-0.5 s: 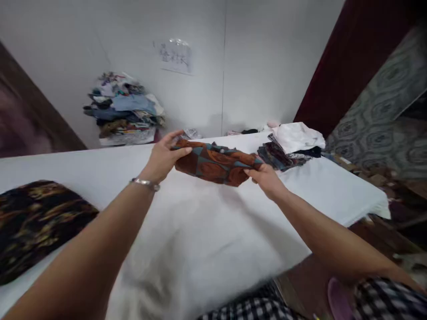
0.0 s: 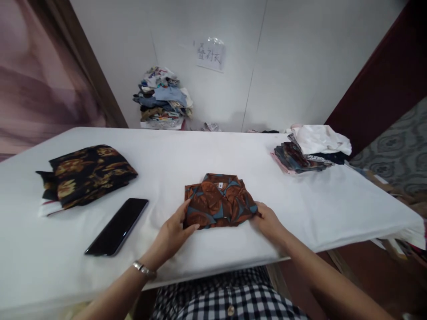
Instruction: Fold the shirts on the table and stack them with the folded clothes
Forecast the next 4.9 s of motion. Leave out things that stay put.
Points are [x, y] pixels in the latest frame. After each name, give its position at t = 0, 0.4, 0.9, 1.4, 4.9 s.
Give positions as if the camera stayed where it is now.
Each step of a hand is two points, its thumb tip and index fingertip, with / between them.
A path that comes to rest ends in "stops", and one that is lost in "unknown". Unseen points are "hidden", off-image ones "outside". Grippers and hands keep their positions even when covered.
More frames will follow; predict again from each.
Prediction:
rust and teal patterned shirt: [220, 203] [219, 201] [217, 201] [220, 198] [309, 136]
left hand: [194, 224]/[189, 201] [196, 189]/[192, 190] [192, 193]/[189, 190] [209, 213]/[212, 212] [213, 229]/[217, 225]
right hand: [254, 218]/[244, 214] [244, 195]/[243, 186] [246, 194]/[242, 187] [244, 223]/[241, 221] [272, 171]/[268, 168]

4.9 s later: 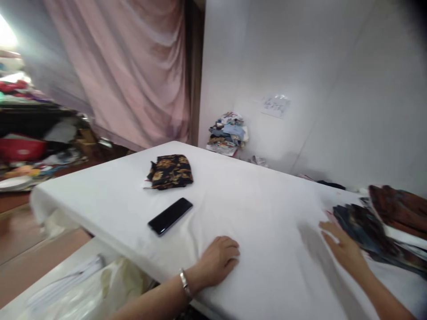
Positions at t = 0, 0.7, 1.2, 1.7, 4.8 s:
black shirt with gold flowers: [171, 172] [170, 173] [172, 170] [264, 208] [251, 215]
left hand: [236, 261]/[241, 260] [162, 180]/[157, 181] [187, 156]/[186, 158] [264, 220]/[260, 215] [222, 182]/[220, 175]
right hand: [326, 233]/[321, 227] [240, 249]/[234, 241] [241, 244]/[237, 237] [280, 217]/[276, 212] unknown

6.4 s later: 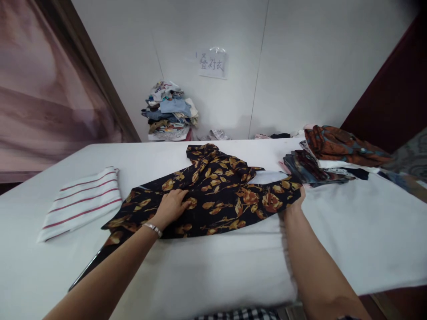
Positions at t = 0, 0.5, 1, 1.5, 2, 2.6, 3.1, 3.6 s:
black shirt with gold flowers: [208, 197] [210, 197] [205, 204] [207, 217] [217, 213] [233, 196] [226, 191] [221, 200]
left hand: [189, 201]/[189, 194] [186, 205]/[189, 202] [208, 262]/[211, 264] [187, 249]/[193, 247] [230, 168]/[233, 164] [238, 135]/[238, 131] [220, 191]/[221, 192] [211, 257]/[214, 263]

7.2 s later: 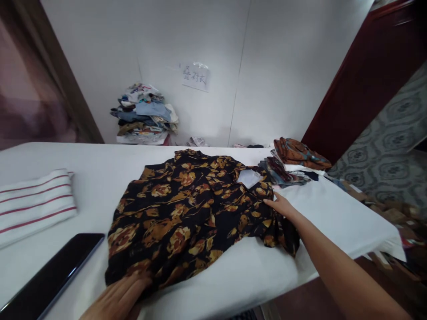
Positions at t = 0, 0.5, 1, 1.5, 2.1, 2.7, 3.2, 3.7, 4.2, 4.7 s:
black shirt with gold flowers: [193, 213] [197, 226] [190, 201] [190, 199] [191, 199] [190, 200] [190, 206] [190, 205] [197, 200] [200, 192]
right hand: [265, 200]/[268, 192] [292, 209]/[289, 198] [258, 174]/[256, 170] [264, 191]/[270, 182] [259, 133]/[254, 134] [270, 180]/[267, 181] [273, 186]/[272, 184] [240, 205]/[238, 195] [241, 202]/[239, 192] [244, 202]/[243, 193]

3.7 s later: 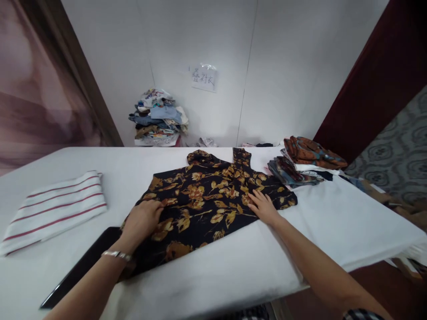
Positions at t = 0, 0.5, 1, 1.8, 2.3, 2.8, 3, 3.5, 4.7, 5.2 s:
black shirt with gold flowers: [202, 203] [208, 198] [211, 191] [206, 194] [215, 199] [213, 200] [208, 204] [205, 204] [197, 215] [197, 213]
left hand: [163, 208]/[164, 212] [216, 179]/[215, 180] [246, 164]/[243, 163] [249, 180]/[249, 174] [234, 174]/[236, 174] [178, 225]/[183, 223] [170, 240]/[183, 231] [165, 255]/[167, 239] unknown
right hand: [249, 203]/[248, 194] [250, 200]/[248, 190] [254, 200]/[252, 192] [259, 199]/[257, 191] [260, 201]/[258, 197] [270, 189]/[273, 179] [271, 188]/[275, 181] [273, 200]/[269, 198] [216, 160]/[219, 162] [224, 150]/[224, 151]

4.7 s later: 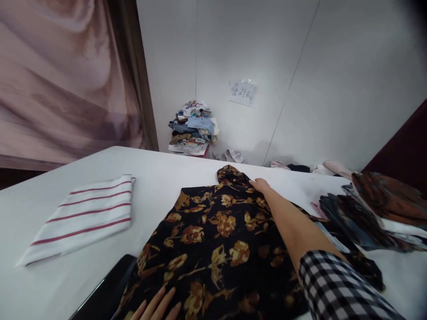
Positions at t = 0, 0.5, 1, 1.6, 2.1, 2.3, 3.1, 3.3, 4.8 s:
black shirt with gold flowers: [220, 247] [222, 247] [223, 254] [218, 247] [219, 249] [220, 265] [227, 269] [230, 273] [223, 264]
right hand: [250, 182]/[254, 184] [264, 173]/[263, 174] unknown

